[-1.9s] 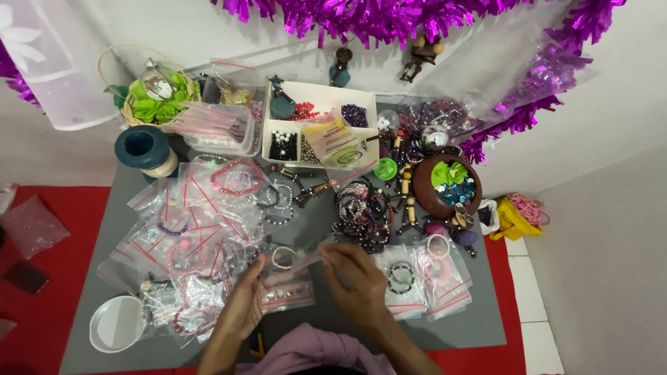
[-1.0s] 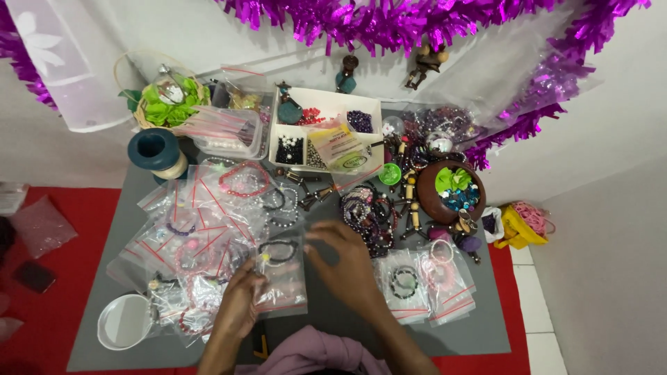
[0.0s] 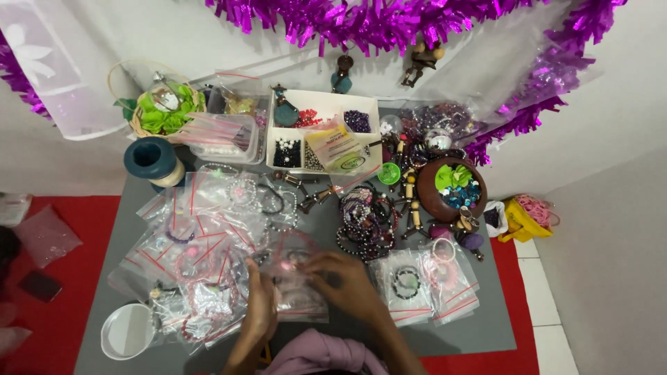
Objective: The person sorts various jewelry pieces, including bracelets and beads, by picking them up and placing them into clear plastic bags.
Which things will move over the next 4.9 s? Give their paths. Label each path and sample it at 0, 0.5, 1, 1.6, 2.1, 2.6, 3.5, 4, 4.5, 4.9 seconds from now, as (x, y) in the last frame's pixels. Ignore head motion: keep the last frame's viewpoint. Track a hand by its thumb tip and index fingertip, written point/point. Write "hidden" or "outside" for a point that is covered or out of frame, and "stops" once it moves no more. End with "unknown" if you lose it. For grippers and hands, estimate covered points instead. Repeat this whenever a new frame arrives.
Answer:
bagged coral bead bracelet: (291, 256) (300, 270) (310, 271) (303, 276) (299, 277) hidden hidden hidden hidden hidden
bagged clear bead bracelet: (242, 192) (242, 192) (242, 192) (246, 202) (249, 211) (297, 266) (299, 274) hidden hidden hidden
bagged white bracelet with pink charm: hidden hidden hidden (242, 194) (242, 194) (242, 194) (242, 200) (288, 268) stops
bagged black bead bracelet: (270, 201) (270, 201) (270, 201) (270, 201) (270, 201) (270, 201) (270, 201) (270, 201) (268, 199) (266, 214)
left hand: (247, 263)/(286, 252) (297, 278)/(293, 260) (309, 283)/(298, 253) (297, 287)/(289, 254) (293, 292)/(294, 262) (297, 279)/(284, 256) (287, 280)/(298, 270) (291, 284)/(275, 259) (289, 286)/(269, 269) (241, 265)/(273, 268)
right hand: (304, 280)/(300, 271) (348, 271)/(346, 255) (338, 273)/(339, 264) (260, 214)/(257, 209) (264, 212)/(258, 207) (333, 266)/(316, 272) (245, 218)/(238, 214) (300, 274)/(289, 280) (271, 223)/(270, 208) (285, 215)/(274, 213)

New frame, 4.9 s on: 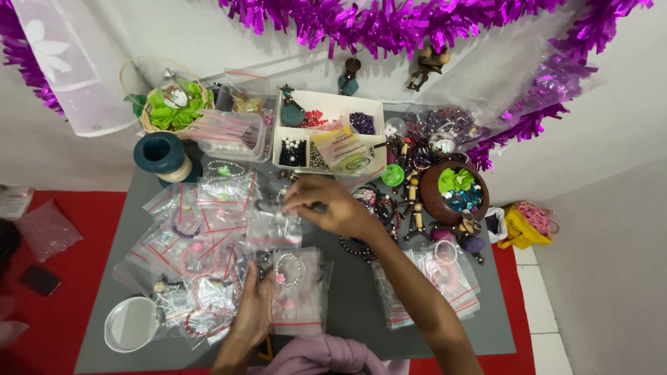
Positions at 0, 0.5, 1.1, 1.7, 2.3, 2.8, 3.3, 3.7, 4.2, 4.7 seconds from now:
stack of bagged bracelets: (297, 294) (295, 296) (292, 296) (283, 295) (279, 297) (283, 293) (289, 307) (290, 311) (277, 307) (281, 292)
bagged black bead bracelet: (273, 211) (288, 274) (288, 276) hidden hidden hidden hidden hidden hidden hidden
bagged white bead bracelet: (289, 201) (289, 201) (283, 200) (279, 262) (271, 274) hidden hidden hidden hidden hidden
bagged black and clear bead bracelet: (285, 217) (285, 217) (285, 217) (285, 217) (286, 214) (281, 267) (291, 285) (289, 289) (272, 291) (281, 277)
bagged pale bead bracelet: hidden hidden hidden hidden hidden (242, 191) (242, 191) (242, 191) (238, 189) (289, 190)
left hand: (246, 262)/(276, 266) (286, 272)/(268, 271) (283, 285)/(269, 270) (273, 277)/(277, 268) (260, 286)/(257, 289) (248, 252)/(264, 242) (288, 285)/(258, 275) (286, 286)/(267, 281) (270, 291)/(252, 283) (278, 276)/(251, 268)
right hand: (291, 213)/(281, 211) (299, 260)/(286, 252) (268, 214)/(271, 211) (299, 287)/(272, 270) (284, 224)/(282, 224) (306, 288)/(311, 287) (279, 262)/(255, 248) (277, 264)/(277, 264) (251, 195)/(262, 187) (297, 169)/(296, 163)

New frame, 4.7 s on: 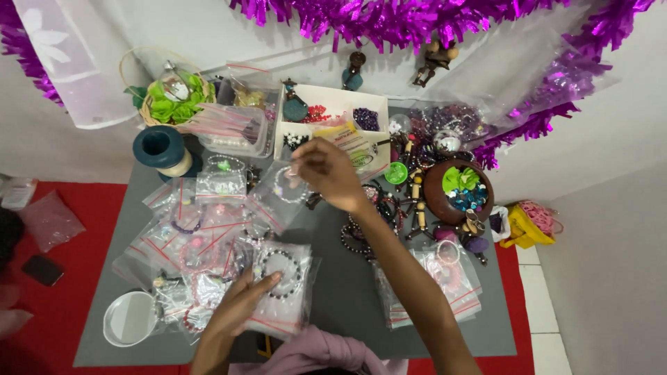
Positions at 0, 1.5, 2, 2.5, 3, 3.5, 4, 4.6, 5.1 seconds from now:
stack of bagged bracelets: (279, 290) (266, 306) (279, 316) (285, 312) (287, 311) (283, 312) (281, 311) (243, 302) (114, 284)
bagged pale bead bracelet: (288, 187) (256, 296) (270, 313) (277, 305) (277, 307) (274, 305) (269, 305) (229, 287) (90, 277)
bagged white bracelet with green charm: (223, 171) (310, 237) (334, 279) (334, 279) hidden hidden hidden hidden hidden
bagged large pearl and black bracelet: hidden hidden hidden (194, 229) (194, 229) (197, 231) hidden hidden (329, 214)
bagged bracelet with green heart: hidden (222, 185) (222, 185) (246, 190) (316, 202) (316, 202) (316, 202) hidden hidden
left hand: (276, 274)/(250, 265) (250, 298)/(254, 278) (268, 314)/(260, 288) (278, 304)/(255, 293) (275, 305)/(255, 294) (274, 308)/(268, 285) (270, 303)/(262, 287) (223, 296)/(206, 290) (94, 273)/(113, 262)
right hand: (296, 166)/(295, 160) (308, 245)/(308, 233) (239, 262)/(175, 230) (237, 228)/(222, 228) (335, 293)/(284, 248) (228, 298)/(174, 239) (216, 231)/(197, 241) (319, 288)/(277, 219) (232, 307)/(167, 262)

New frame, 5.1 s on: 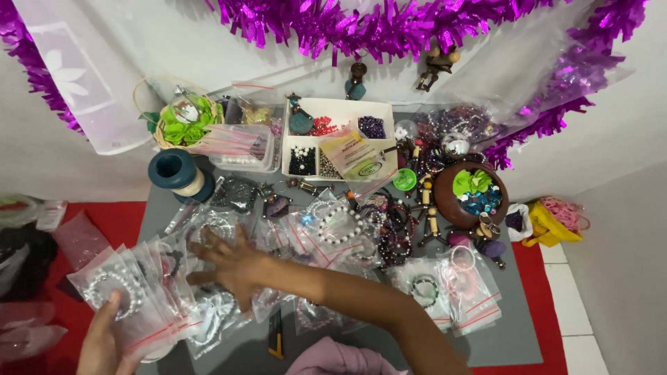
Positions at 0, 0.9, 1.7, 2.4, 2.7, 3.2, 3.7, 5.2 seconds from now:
stack of bagged bracelets: (135, 300) (200, 236) (190, 235) (197, 244) (191, 244) (182, 242) (180, 242) (186, 241)
bagged pale bead bracelet: (113, 295) (200, 219) (190, 218) hidden hidden hidden hidden hidden
left hand: (116, 290)/(134, 279) (206, 221)/(186, 214) (196, 220)/(189, 216) (223, 224)/(154, 205) (232, 235)/(158, 200) (224, 226)/(173, 199) (225, 221)/(182, 196) (197, 209)/(174, 195)
right hand: (247, 319)/(184, 277) (326, 241)/(311, 240) (261, 268)/(254, 244) (313, 218)/(318, 218) (322, 223)/(323, 219) (317, 226)/(321, 221) (275, 267)/(268, 222) (244, 260)/(241, 260)

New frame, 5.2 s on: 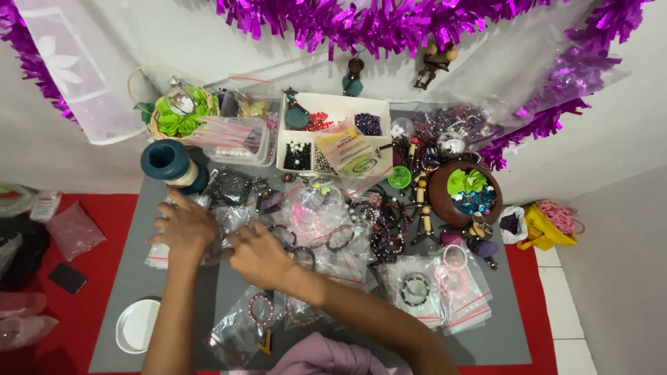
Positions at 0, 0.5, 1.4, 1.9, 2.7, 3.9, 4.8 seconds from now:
bagged pink bead bracelet: (305, 216) (305, 216) (305, 216) (305, 216) (305, 216) (305, 216) (293, 226)
bagged dark bead bracelet: hidden hidden (280, 210) (287, 227) (285, 213) (235, 251) (237, 253)
left hand: (189, 203)/(166, 189) (209, 217)/(166, 193) (206, 195)/(169, 199) (200, 204)/(148, 196) (187, 196)/(158, 193) (196, 198)/(163, 199) (190, 206)/(158, 210)
right hand: (235, 256)/(231, 256) (227, 254)/(221, 253) (286, 202)/(288, 206) (302, 224)/(300, 216) (307, 216)/(291, 200) (231, 270)/(229, 253) (283, 207)/(294, 197)

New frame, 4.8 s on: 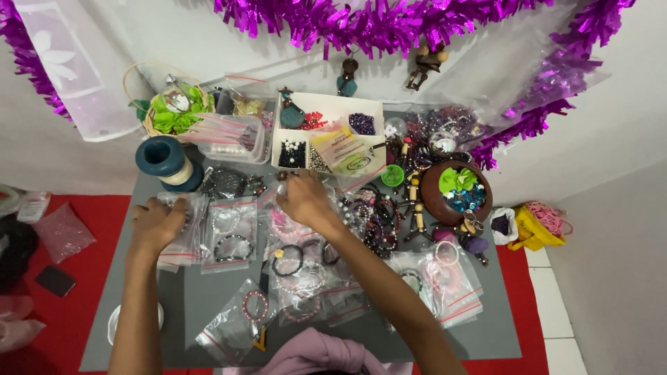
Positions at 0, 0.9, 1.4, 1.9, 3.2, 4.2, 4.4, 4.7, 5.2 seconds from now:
stack of bagged bracelets: (177, 231) (177, 228) (180, 226) (176, 224) (178, 223) (178, 226) (180, 226) (186, 223) (189, 222)
bagged pink bead bracelet: (289, 222) (230, 241) (230, 241) (230, 241) hidden hidden hidden hidden hidden
bagged white bracelet with yellow charm: hidden hidden (306, 188) (297, 170) (228, 209) hidden hidden hidden hidden
left hand: (185, 201)/(153, 206) (192, 190)/(158, 200) (183, 189)/(150, 196) (176, 207)/(165, 203) (182, 202)/(158, 198) (182, 202)/(158, 203) (190, 206)/(166, 209) (198, 205)/(169, 211) (196, 204)/(168, 211)
right hand: (279, 203)/(290, 194) (292, 209)/(296, 191) (312, 194)/(318, 184) (322, 162)/(319, 161) (295, 220)/(273, 200) (238, 189)/(236, 196) (245, 197)/(244, 179) (251, 233)/(241, 212) (308, 190)/(310, 191)

